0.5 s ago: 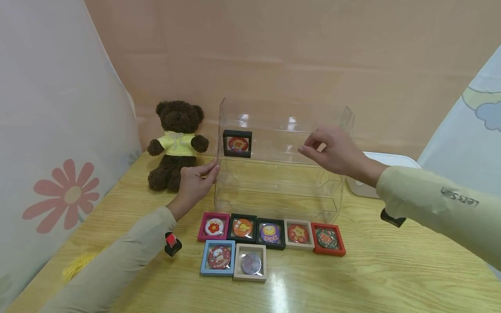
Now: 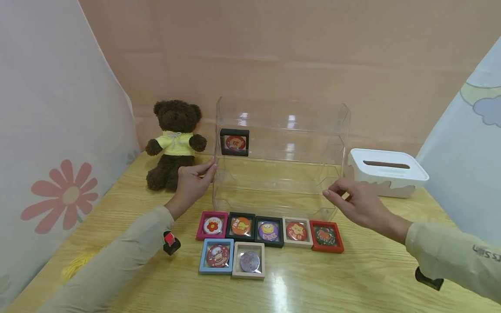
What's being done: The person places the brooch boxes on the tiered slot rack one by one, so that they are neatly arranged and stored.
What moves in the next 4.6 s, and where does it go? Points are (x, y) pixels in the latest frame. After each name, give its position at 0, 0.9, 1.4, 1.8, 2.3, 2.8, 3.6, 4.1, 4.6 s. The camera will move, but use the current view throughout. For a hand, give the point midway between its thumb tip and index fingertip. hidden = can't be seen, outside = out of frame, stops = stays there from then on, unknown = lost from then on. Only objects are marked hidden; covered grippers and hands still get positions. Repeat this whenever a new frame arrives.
red brooch box with green badge: (326, 237) (326, 235) (327, 235) (328, 235) (331, 235) (335, 231) (342, 217) (341, 203) (340, 185)
right hand: (332, 198) (339, 234) (339, 237) (342, 239) (347, 233) (354, 228) (365, 219) (364, 208) (365, 191)

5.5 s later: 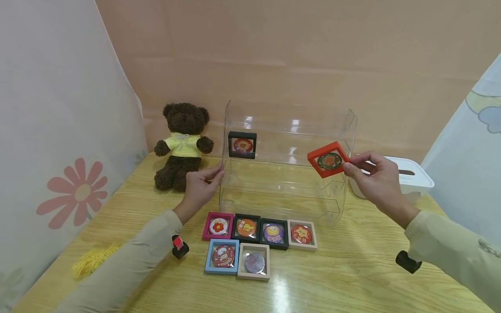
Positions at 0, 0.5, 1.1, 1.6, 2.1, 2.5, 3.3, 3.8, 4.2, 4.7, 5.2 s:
red brooch box with green badge: (329, 160) (315, 152) (297, 141) (283, 137) (277, 143) (273, 146) stops
right hand: (353, 165) (339, 153) (318, 141) (303, 137) (293, 139) (288, 141) (284, 141) (298, 144) (306, 181) (317, 221) (321, 238)

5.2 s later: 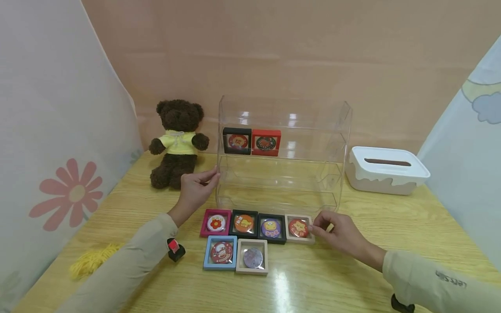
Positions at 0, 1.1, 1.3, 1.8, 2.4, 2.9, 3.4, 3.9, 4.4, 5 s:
cream brooch box with red and yellow star badge: (299, 229) (301, 230) (301, 231) (303, 231) (306, 230) (309, 222) (311, 202) (311, 182) (307, 163) (306, 143)
right hand: (318, 233) (316, 232) (315, 233) (319, 236) (324, 227) (329, 221) (334, 206) (335, 188) (331, 169) (329, 146)

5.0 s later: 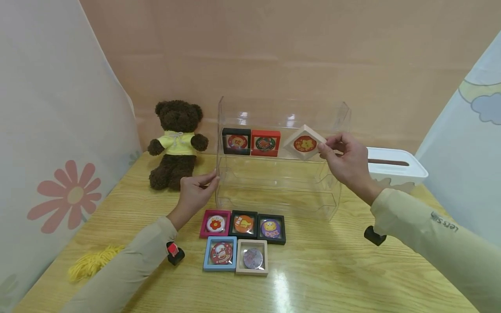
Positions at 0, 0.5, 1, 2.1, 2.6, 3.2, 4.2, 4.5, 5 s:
cream brooch box with red and yellow star badge: (305, 143) (305, 136) (300, 136) (293, 145) stops
right hand: (328, 146) (328, 135) (321, 135) (311, 139) (312, 137) (307, 147) (289, 225) stops

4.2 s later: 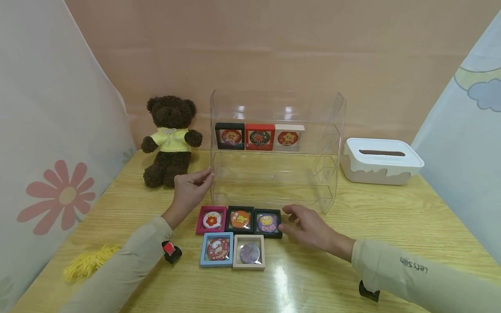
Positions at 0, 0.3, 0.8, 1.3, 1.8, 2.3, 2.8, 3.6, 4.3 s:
black brooch box with purple badge: (268, 223) (268, 223) (267, 223) (270, 224) (271, 224) (272, 222) (273, 218) (281, 205) (302, 183)
right hand: (285, 220) (285, 220) (283, 221) (283, 223) (282, 226) (284, 225) (288, 215) (301, 204) (323, 180)

